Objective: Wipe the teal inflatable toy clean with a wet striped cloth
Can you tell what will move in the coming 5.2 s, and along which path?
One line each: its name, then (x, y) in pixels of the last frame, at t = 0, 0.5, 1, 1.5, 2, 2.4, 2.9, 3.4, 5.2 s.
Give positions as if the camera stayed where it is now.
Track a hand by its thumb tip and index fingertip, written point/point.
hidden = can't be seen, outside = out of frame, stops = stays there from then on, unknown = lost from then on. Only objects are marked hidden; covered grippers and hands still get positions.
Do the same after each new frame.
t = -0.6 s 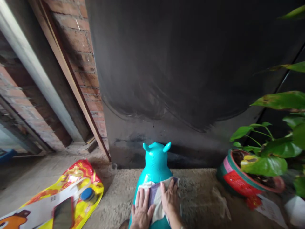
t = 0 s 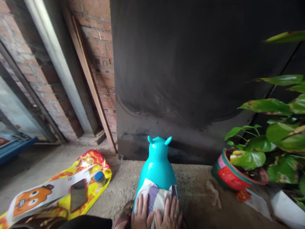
white and purple striped cloth: (157, 198) (153, 182) (155, 198) (158, 201) (162, 213) (159, 209) (160, 171) (157, 188) (152, 194)
left hand: (150, 211)/(146, 195) (147, 187)/(143, 180) (149, 213)/(143, 197) (146, 207)/(151, 188) (150, 208)/(154, 208) (140, 199)/(144, 200) (139, 181)/(143, 182) (151, 197)/(150, 184) (145, 206)/(147, 200)
right hand: (158, 209)/(167, 198) (158, 179)/(166, 169) (162, 203)/(167, 195) (166, 192)/(163, 195) (176, 200)/(170, 202) (179, 192)/(172, 194) (178, 179)/(171, 180) (166, 195)/(164, 183) (148, 205)/(147, 201)

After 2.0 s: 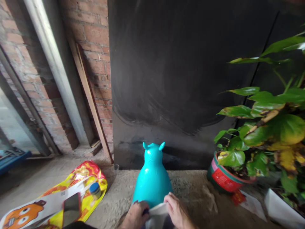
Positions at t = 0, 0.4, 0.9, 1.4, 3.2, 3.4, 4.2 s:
white and purple striped cloth: (158, 217) (154, 214) (154, 176) (153, 195) (149, 202) (148, 202) (148, 198)
left hand: (146, 214)/(150, 214) (136, 205)/(140, 206) (134, 186)/(139, 187) (148, 204)/(146, 191) (142, 215)/(144, 209) (141, 213)/(142, 205) (144, 211)/(143, 203)
right hand: (171, 203)/(165, 206) (172, 195)/(166, 197) (171, 182)/(165, 183) (162, 200)/(160, 189) (144, 213)/(143, 209) (145, 212)/(143, 208) (144, 209)/(143, 204)

